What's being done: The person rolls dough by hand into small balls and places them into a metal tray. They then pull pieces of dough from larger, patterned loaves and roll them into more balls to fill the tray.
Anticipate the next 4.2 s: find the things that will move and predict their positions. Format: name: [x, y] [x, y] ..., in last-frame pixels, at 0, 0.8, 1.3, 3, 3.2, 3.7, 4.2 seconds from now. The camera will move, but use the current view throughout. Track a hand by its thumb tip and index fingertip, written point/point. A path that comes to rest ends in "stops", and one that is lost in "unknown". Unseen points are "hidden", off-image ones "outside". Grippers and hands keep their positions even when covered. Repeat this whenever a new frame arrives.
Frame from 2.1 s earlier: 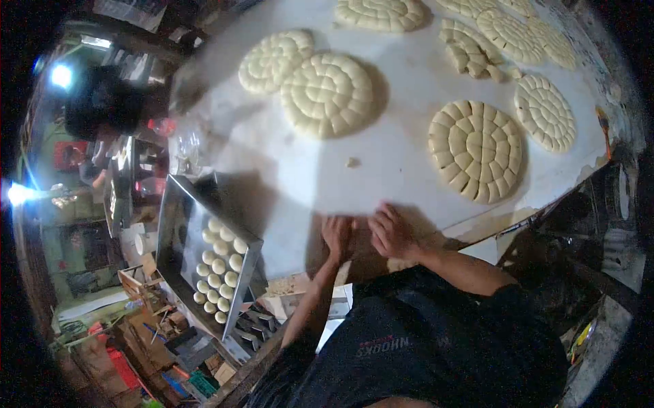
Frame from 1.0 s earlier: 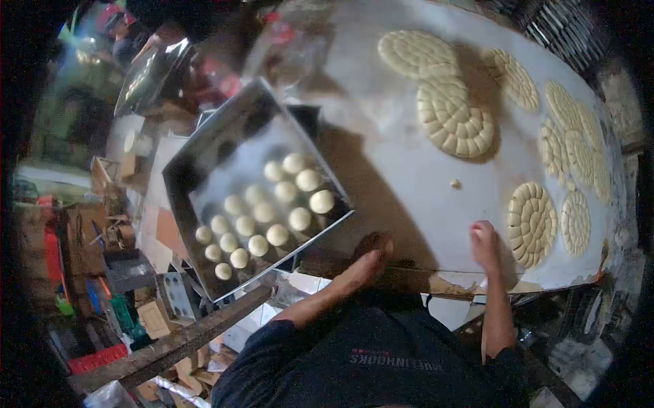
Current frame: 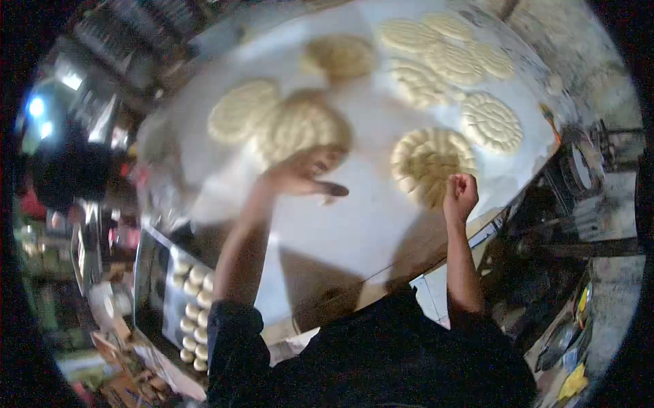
dough ball: hidden hidden [307, 277] [305, 252] [307, 311] [174, 317] hidden
dough ball: hidden hidden [337, 253] [357, 222] [385, 217] [179, 303] hidden
left hand: [341, 186]/[339, 152] [361, 114]/[346, 117] [321, 278]/[310, 266] [316, 252]/[313, 245] [315, 310]/[312, 295] [182, 313]/[173, 304] [304, 207]/[308, 160]
right hand: [450, 178]/[454, 177] [492, 182]/[494, 181] [338, 255]/[353, 244] [342, 218]/[343, 216] [364, 220]/[365, 222] [173, 316]/[164, 307] [388, 246]/[390, 244]

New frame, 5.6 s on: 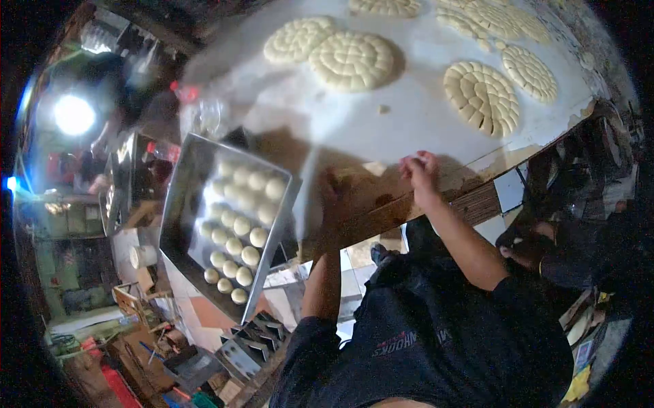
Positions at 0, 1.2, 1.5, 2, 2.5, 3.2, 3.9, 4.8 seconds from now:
dough ball: [333, 184] [362, 184] [333, 143] [328, 146] [216, 247] hidden hidden hidden
dough ball: [375, 168] [423, 174] [403, 128] [402, 106] [319, 131] hidden hidden hidden
torn segmented dough loaf: [460, 26] [460, 26] [460, 26] [460, 26] [460, 26] [460, 26] [459, 26] [341, 86]
left hand: [340, 177]/[337, 172] [378, 167]/[369, 157] [348, 128]/[342, 127] [343, 135]/[337, 133] [217, 254]/[208, 235] [226, 157]/[214, 119] [450, 12]/[440, 9] [307, 63]/[299, 58]
right hand: [408, 152]/[415, 148] [420, 165]/[417, 156] [397, 120]/[398, 114] [392, 100]/[394, 99] [313, 128]/[312, 130] [351, 109]/[351, 102] [476, 31]/[486, 27] [415, 81]/[418, 76]

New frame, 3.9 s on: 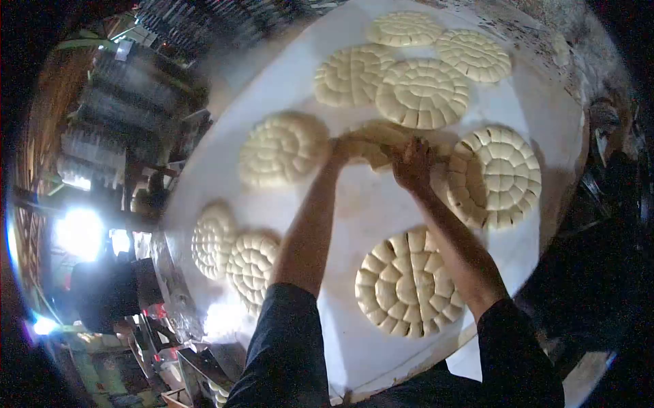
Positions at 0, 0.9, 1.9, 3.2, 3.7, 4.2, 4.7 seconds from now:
dough ball: hidden hidden hidden [276, 376] [288, 373] [304, 362] [190, 368]
dough ball: hidden hidden hidden [349, 340] [345, 352] [339, 350] [239, 381]
torn segmented dough loaf: [374, 144] [251, 343] [280, 330] stops
small dough lump: [436, 160] [436, 160] [413, 155] [304, 316] stops
left hand: [354, 131]/[343, 124] [215, 339]/[208, 328] [265, 351]/[269, 348] [282, 364]/[269, 365] [283, 368]/[284, 363] [305, 359]/[304, 357] [196, 370]/[184, 362]
right hand: [398, 147]/[411, 131] [294, 364]/[298, 354] [407, 160]/[406, 151] [333, 353]/[336, 345] [327, 360]/[327, 354] [316, 354]/[319, 351] [225, 388]/[222, 381]

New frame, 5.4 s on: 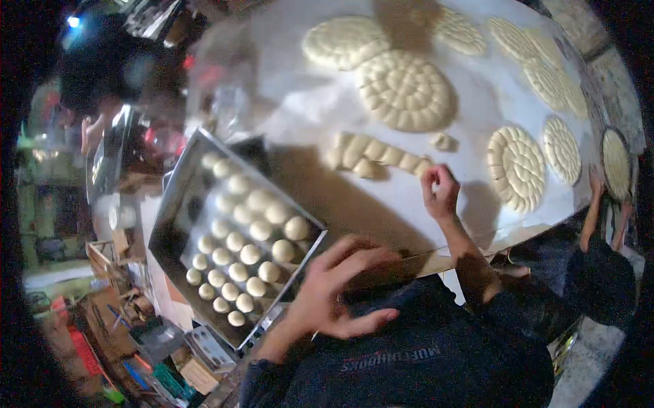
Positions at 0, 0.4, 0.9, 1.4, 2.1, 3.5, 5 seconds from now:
dough ball: hidden hidden hidden [362, 308] [355, 296] [361, 211] [199, 178]
dough ball: hidden hidden hidden [381, 295] [378, 279] [442, 203] [210, 188]
torn segmented dough loaf: [378, 154] [379, 153] [388, 163] stops
left hand: [389, 294]/[389, 246] [352, 141]/[342, 157] [346, 216]/[332, 211] [370, 319]/[371, 303] [368, 304]/[352, 294] [363, 196]/[365, 192] [186, 211]/[162, 194]
right hand: [424, 172]/[428, 175] [464, 217]/[467, 216] [465, 219]/[470, 217] [387, 290]/[363, 294] [411, 254]/[403, 242] [438, 195]/[441, 189] [226, 206]/[215, 193]

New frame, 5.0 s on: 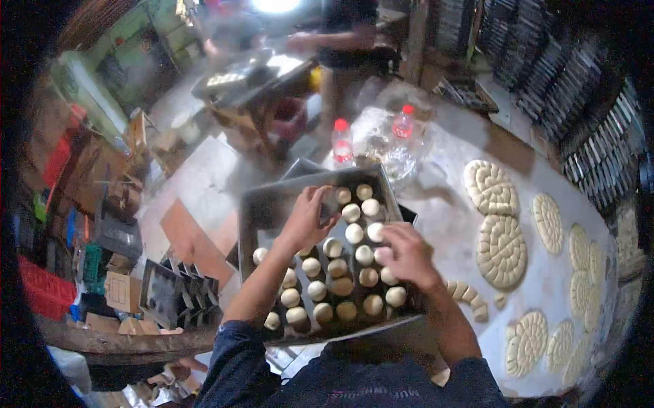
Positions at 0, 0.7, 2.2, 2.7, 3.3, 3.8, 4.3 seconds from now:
dough ball: hidden hidden hidden [420, 367] [420, 358] [436, 330] [431, 329]
dough ball: hidden hidden hidden [438, 372] [495, 351] [474, 358] [481, 352]
left hand: [334, 215]/[329, 184] [461, 346]/[470, 326] [453, 300]/[454, 279] [430, 364]/[420, 360] [432, 347]/[422, 344] [448, 325]/[444, 320] [440, 329]/[443, 320]
right hand: [383, 246]/[383, 231] [472, 343]/[473, 343] [477, 353]/[481, 351] [446, 359]/[440, 352] [498, 350]/[501, 342] [468, 358]/[470, 352] [476, 346]/[478, 343]

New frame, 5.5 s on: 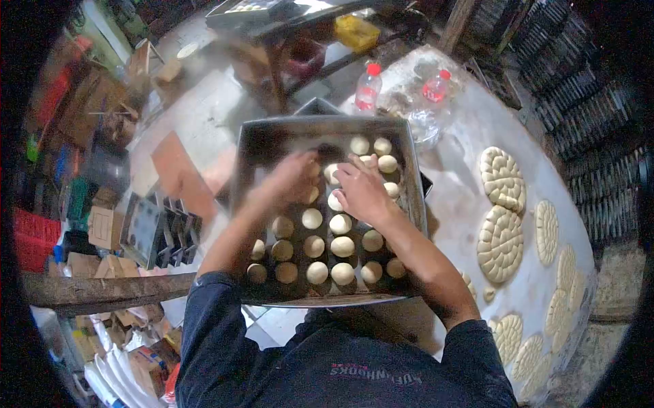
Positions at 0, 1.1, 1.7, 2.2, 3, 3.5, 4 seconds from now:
dough ball: hidden hidden [394, 341] [428, 285] [394, 295] [399, 332] [257, 174]
dough ball: hidden hidden [416, 343] [477, 339] [466, 339] [459, 340] [313, 199]
torn segmented dough loaf: [468, 285] [464, 301] stops
left hand: [311, 181]/[316, 158] [443, 308]/[443, 297] [400, 342]/[399, 328] [442, 294]/[438, 282] [410, 288]/[416, 281] [412, 333]/[416, 327] [262, 172]/[268, 165]
right hand: [340, 185]/[340, 170] [450, 331]/[465, 319] [421, 343]/[427, 336] [472, 333]/[477, 334] [461, 333]/[466, 331] [457, 333]/[456, 332] [314, 205]/[316, 180]

